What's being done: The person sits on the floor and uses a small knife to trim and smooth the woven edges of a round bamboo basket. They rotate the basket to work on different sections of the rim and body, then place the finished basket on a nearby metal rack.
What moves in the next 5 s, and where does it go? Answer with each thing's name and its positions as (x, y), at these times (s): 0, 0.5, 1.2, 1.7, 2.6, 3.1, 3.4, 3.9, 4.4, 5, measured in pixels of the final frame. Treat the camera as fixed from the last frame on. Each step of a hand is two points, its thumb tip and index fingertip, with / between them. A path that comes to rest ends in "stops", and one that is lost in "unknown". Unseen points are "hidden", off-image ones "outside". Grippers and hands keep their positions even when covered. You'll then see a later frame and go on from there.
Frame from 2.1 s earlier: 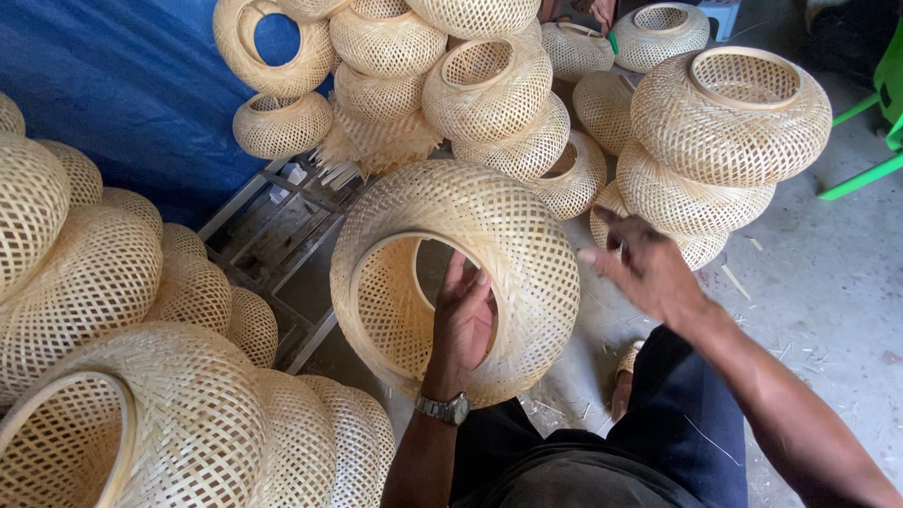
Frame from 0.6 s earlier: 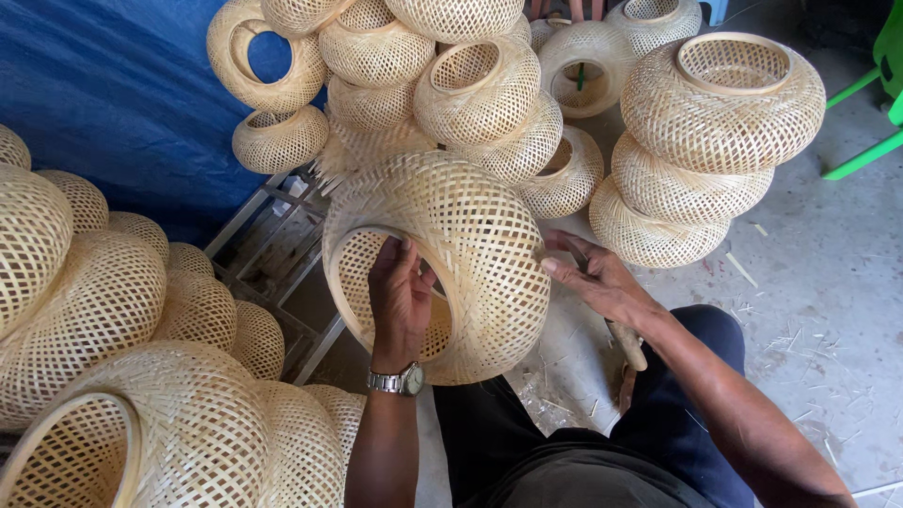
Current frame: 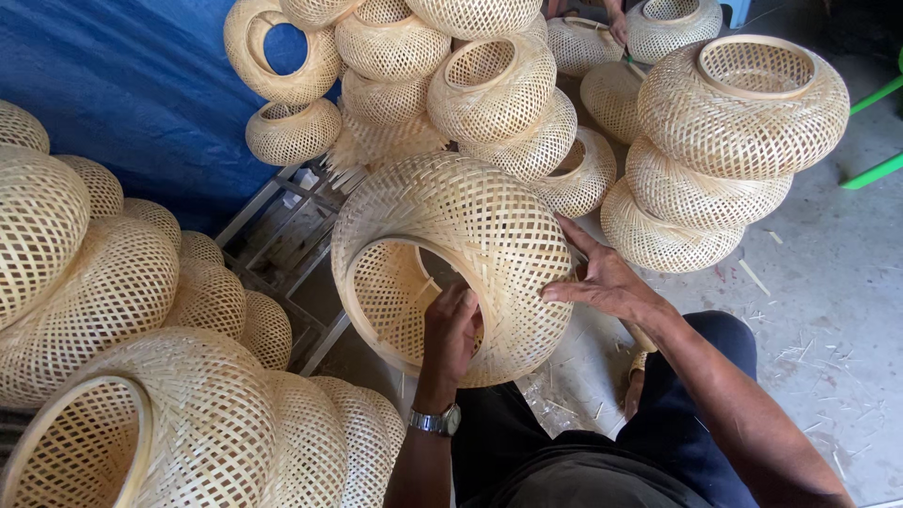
round woven bamboo basket: (451, 268) (450, 272) (456, 277) (455, 280) (481, 262) (486, 280) (487, 283) (489, 284) (478, 270) (470, 250)
wooden-handled knife: (621, 313) (617, 314) (620, 328) (621, 334) (628, 297) (623, 269) (625, 268) (619, 270) (656, 286) (627, 397)
left hand: (472, 290)/(486, 278) (470, 311)/(472, 297) (478, 310)/(485, 305) (435, 298)/(438, 290) (443, 238)/(445, 212) (452, 235)/(465, 227) (459, 235)/(468, 233) (463, 236)/(471, 235) (449, 230)/(446, 207) (435, 220)/(437, 202)
right hand: (545, 300)/(557, 217) (545, 313)/(555, 222) (556, 323)/(567, 237) (554, 328)/(565, 241) (572, 303)/(558, 276) (568, 320)/(531, 285) (580, 302)/(537, 280) (575, 296)/(551, 280) (599, 258)/(585, 234) (612, 339)/(593, 338)

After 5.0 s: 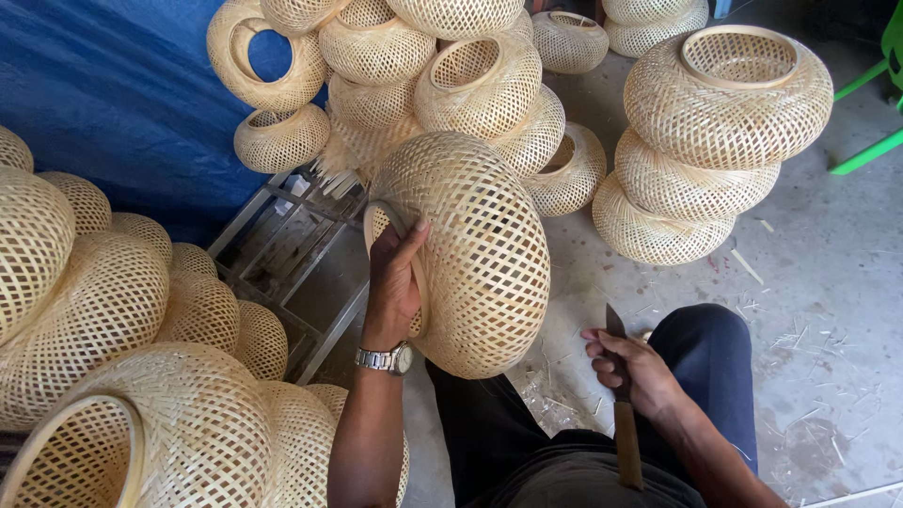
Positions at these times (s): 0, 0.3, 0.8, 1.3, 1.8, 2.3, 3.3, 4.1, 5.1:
round woven bamboo basket: (459, 254) (465, 249) (460, 246) (438, 239) (436, 240) (439, 241) (437, 248) stops
wooden-handled knife: (622, 395) (629, 351) (628, 299) (647, 297) (646, 296) (656, 294) (628, 297) (651, 292) (598, 375)
left hand: (422, 225)/(424, 207) (417, 226)/(420, 201) (398, 229)/(406, 203) (398, 230)/(399, 195) (405, 234)/(396, 195) (406, 234)/(401, 197) (408, 238)/(400, 203) (412, 236)/(406, 204) (408, 227)/(406, 210)
right hand: (605, 337)/(587, 337) (621, 297)/(586, 296) (560, 302)/(546, 255) (537, 312)/(525, 234) (532, 310)/(526, 225) (538, 305)/(532, 221) (540, 293)/(517, 256) (536, 307)/(514, 232) (499, 423)/(461, 397)

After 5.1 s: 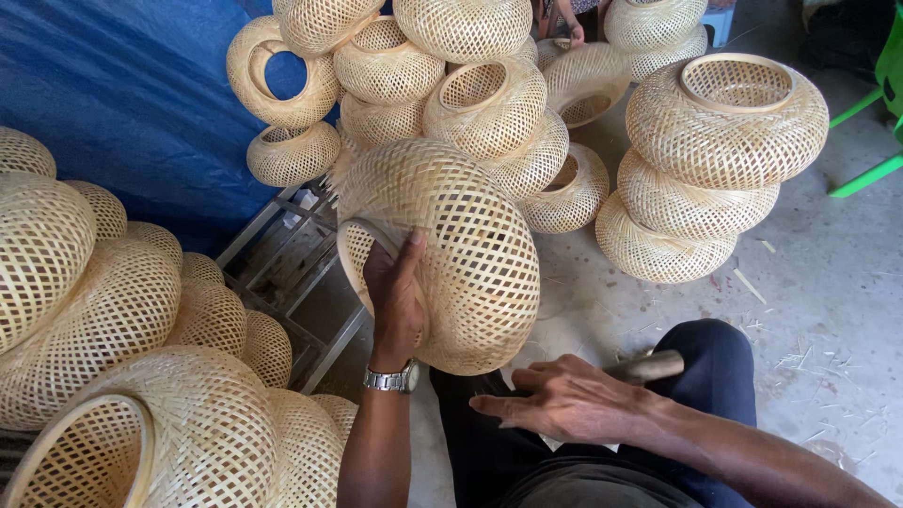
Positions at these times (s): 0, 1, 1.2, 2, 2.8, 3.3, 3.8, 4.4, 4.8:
round woven bamboo basket: (439, 255) (481, 286) (480, 287) (456, 258) (453, 262) (469, 272) (467, 269) (460, 269) (432, 253)
wooden-handled knife: (600, 381) (583, 301) (588, 305) (617, 335) (597, 325) (590, 287) (587, 276) (579, 278) (594, 312)
left hand: (416, 233)/(414, 217) (433, 247)/(447, 230) (433, 249)/(447, 232) (419, 239)/(423, 211) (441, 265)/(447, 242) (478, 252)/(467, 226) (474, 258)/(462, 228) (462, 261)/(451, 227) (455, 267)/(440, 236)
right hand: (502, 427)/(464, 400) (518, 352)/(500, 312) (516, 353)/(496, 314) (570, 291)/(559, 278) (524, 318)/(553, 234) (532, 314)/(513, 286) (523, 316)/(509, 281) (523, 303)/(505, 260) (538, 273)/(539, 230)

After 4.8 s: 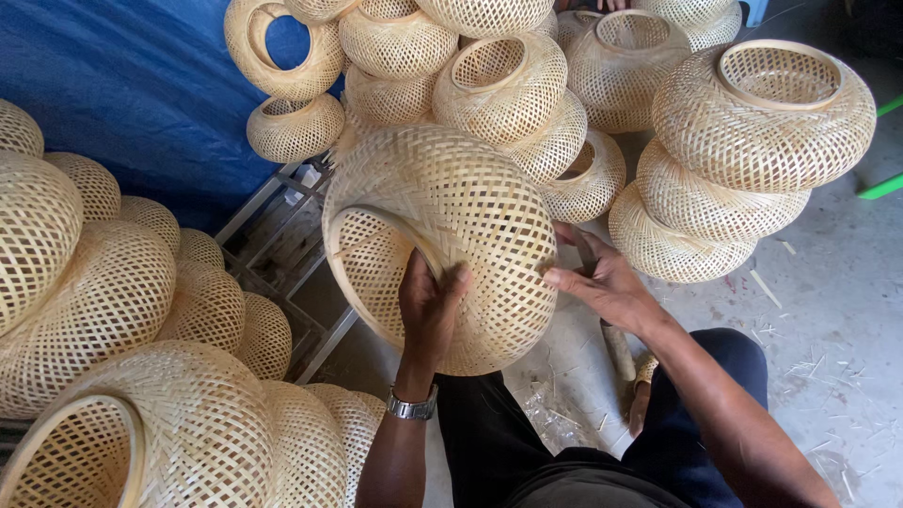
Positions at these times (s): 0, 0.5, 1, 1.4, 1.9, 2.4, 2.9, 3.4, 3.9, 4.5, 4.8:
round woven bamboo basket: (440, 251) (448, 272) (461, 272) (474, 262) (453, 259) (444, 264) (448, 272) (462, 275) (466, 275) (482, 291) (488, 290)
wooden-handled knife: (610, 322) (602, 346) (612, 340) (606, 335) (602, 321) (587, 315) (598, 326) (601, 318) (600, 323) (607, 280) (606, 285)
left hand: (465, 269)/(450, 234) (489, 300)/(465, 265) (451, 253)/(448, 234) (458, 255)/(446, 222) (454, 281)/(436, 239) (458, 295)/(441, 259) (422, 296)/(431, 294) (432, 278)/(426, 245) (422, 282)/(422, 251) (429, 270)/(445, 252) (435, 266)/(454, 247)
right hand: (553, 278)/(555, 230) (520, 329)/(559, 240) (551, 306)/(561, 264) (540, 315)/(544, 296) (548, 304)/(539, 286) (529, 305)/(524, 293) (526, 328)/(544, 237) (538, 302)/(538, 269) (534, 302)/(529, 282) (568, 308)/(524, 290) (571, 317)/(552, 300)

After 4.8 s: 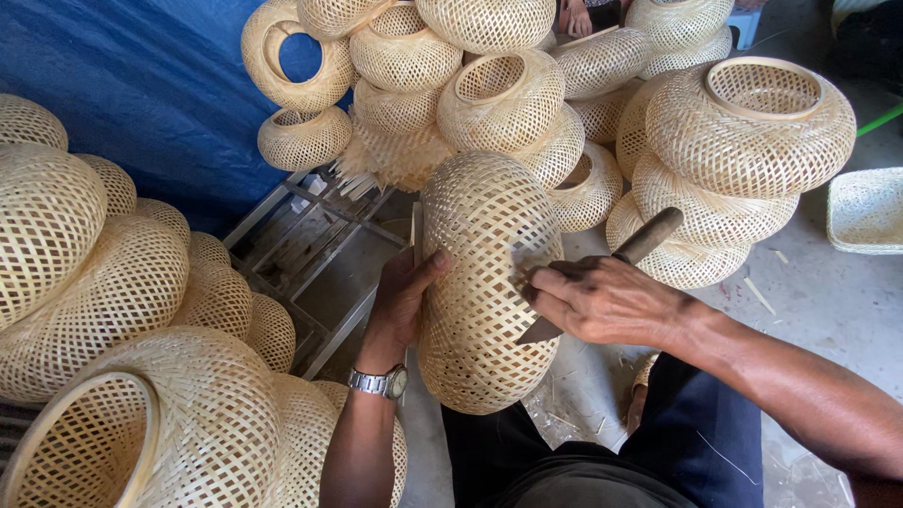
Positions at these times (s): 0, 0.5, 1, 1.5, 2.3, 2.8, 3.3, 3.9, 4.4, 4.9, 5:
round woven bamboo basket: (488, 281) (473, 268) (476, 275) (482, 265) (473, 262) (485, 265) (479, 259) (479, 261) (474, 261) (469, 274) (472, 273)
wooden-handled knife: (600, 277) (588, 311) (597, 312) (611, 314) (600, 309) (608, 301) (597, 314) (592, 313) (584, 319) stops
left hand: (439, 256)/(456, 241) (446, 267)/(444, 240) (452, 276)/(451, 251) (424, 269)/(437, 242) (425, 266)/(437, 242) (425, 276)/(438, 245) (440, 288)/(438, 249) (445, 303)/(438, 263) (442, 313)/(441, 280) (448, 318)/(443, 290) (454, 322)/(445, 292)
right hand: (567, 307)/(549, 291) (534, 307)/(530, 282) (535, 316)/(539, 288) (559, 294)/(552, 289) (552, 304)/(542, 282) (545, 298)/(533, 281) (540, 297)/(536, 280) (527, 309)/(538, 289) (526, 313)/(530, 291) (521, 319)/(524, 298) (514, 318)/(517, 293)

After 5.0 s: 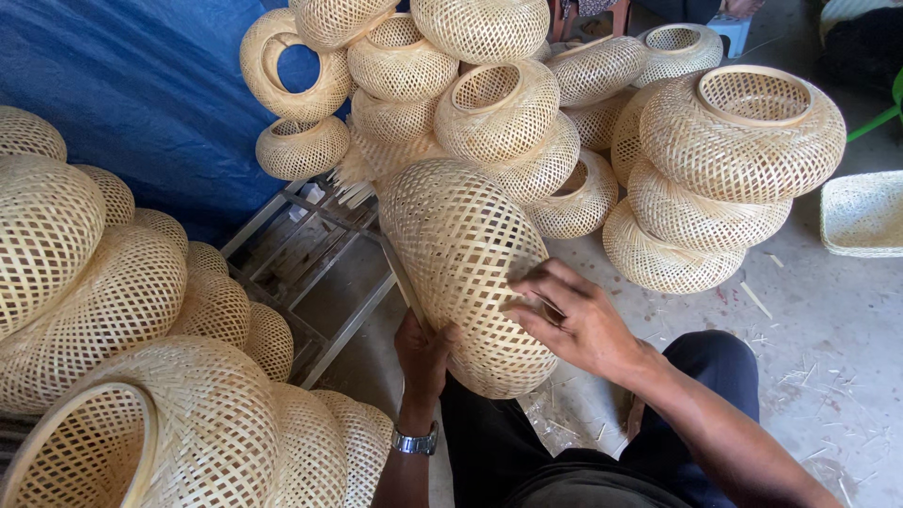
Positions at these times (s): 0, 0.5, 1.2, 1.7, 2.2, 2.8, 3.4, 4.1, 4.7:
round woven bamboo basket: (470, 277) (466, 281) (489, 270) (478, 270) (484, 273) (475, 272) (481, 244) (467, 223) (478, 227)
wooden-handled knife: (576, 323) (576, 322) (613, 291) (603, 279) (596, 285) (582, 287) (612, 288) (582, 295) (597, 265)
left hand: (452, 325)/(443, 295) (458, 338)/(442, 306) (468, 279)/(459, 268) (470, 279)/(461, 260) (477, 272)/(470, 256) (486, 267)/(473, 259) (464, 281)/(446, 254) (485, 282)/(453, 258) (465, 257)/(455, 255)
right hand: (513, 321)/(515, 296) (514, 323)/(520, 303) (548, 307)/(528, 282) (558, 320)/(513, 274) (542, 318)/(510, 295) (517, 327)/(501, 291) (556, 288)/(546, 268) (523, 289)/(525, 267) (538, 278)/(526, 257)

